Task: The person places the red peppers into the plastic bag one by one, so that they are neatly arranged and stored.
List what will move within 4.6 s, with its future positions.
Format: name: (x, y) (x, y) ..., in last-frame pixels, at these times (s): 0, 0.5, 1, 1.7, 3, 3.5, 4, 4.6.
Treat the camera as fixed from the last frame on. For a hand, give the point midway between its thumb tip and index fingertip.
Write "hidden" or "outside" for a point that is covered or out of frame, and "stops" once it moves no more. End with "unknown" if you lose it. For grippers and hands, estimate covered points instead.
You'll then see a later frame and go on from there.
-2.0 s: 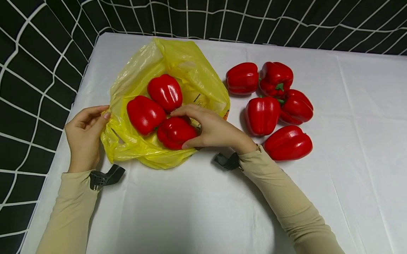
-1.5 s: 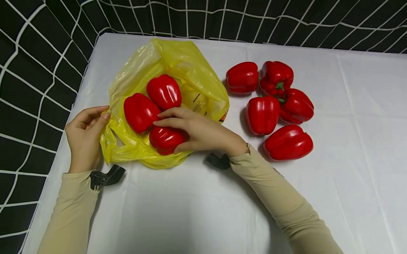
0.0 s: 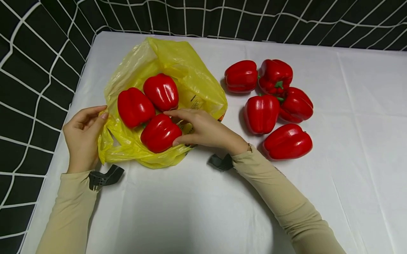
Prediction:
right hand: (181, 129) (183, 129) (193, 125) (223, 104) (287, 89) (304, 88) (313, 93) (312, 98)

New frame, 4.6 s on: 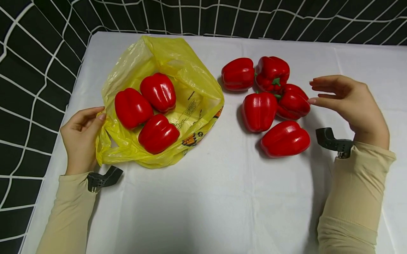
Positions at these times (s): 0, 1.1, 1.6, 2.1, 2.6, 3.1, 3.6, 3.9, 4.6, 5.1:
red bell pepper: (293, 102) (293, 102) (293, 102) (293, 102) (298, 99) (305, 93) (306, 89) (301, 84) (262, 86) (209, 96)
right hand: (309, 94) (294, 102) (291, 103) (292, 104) (295, 102) (303, 96) (305, 93) (302, 90) (266, 90) (217, 99)

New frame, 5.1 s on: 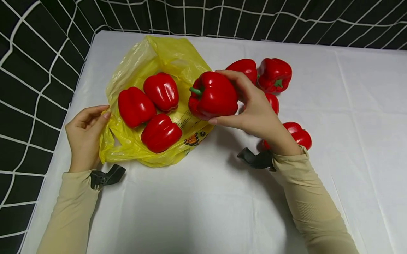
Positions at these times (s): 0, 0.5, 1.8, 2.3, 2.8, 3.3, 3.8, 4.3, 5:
red bell pepper: (213, 96) (192, 106) (192, 115) stops
right hand: (221, 99) (201, 106) (208, 115) (207, 115) (212, 108) (214, 92) (202, 91) (208, 84) (240, 57)

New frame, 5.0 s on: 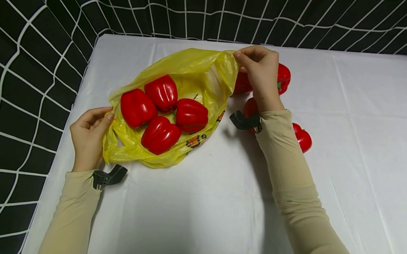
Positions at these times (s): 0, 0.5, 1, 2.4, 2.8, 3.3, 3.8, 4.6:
red bell pepper: (301, 139) (301, 139) (301, 139) (286, 140) (284, 144) (282, 147) (282, 148) (286, 143)
right hand: (240, 60) (229, 67) (243, 78) (295, 127) (285, 135) (283, 143) (284, 149) (288, 144)

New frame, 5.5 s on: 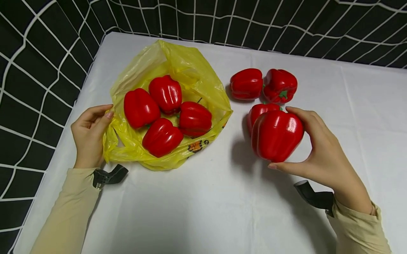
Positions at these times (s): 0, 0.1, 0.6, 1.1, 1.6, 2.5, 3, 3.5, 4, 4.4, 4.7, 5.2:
red bell pepper: (278, 135) (271, 131) (219, 122) (191, 109) (174, 91) (191, 77) (193, 76) (193, 78) (194, 82) (193, 83) (193, 85) (190, 82)
right hand: (280, 138) (274, 135) (228, 122) (202, 111) (187, 93) (202, 82) (206, 79) (209, 81) (210, 85) (211, 86) (211, 87) (208, 83)

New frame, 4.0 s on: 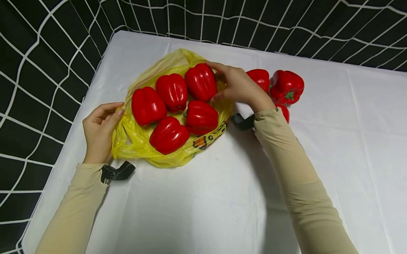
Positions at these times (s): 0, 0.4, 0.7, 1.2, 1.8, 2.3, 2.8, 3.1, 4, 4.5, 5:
red bell pepper: (284, 114) (284, 114) (284, 114) (284, 114) (284, 114) (284, 114) (284, 114) (284, 114) (272, 121) (270, 123) (266, 125)
right hand: (217, 85) (217, 86) (217, 87) (214, 83) (230, 82) (260, 94) (280, 109) (286, 112) (278, 119) (274, 120) (269, 123)

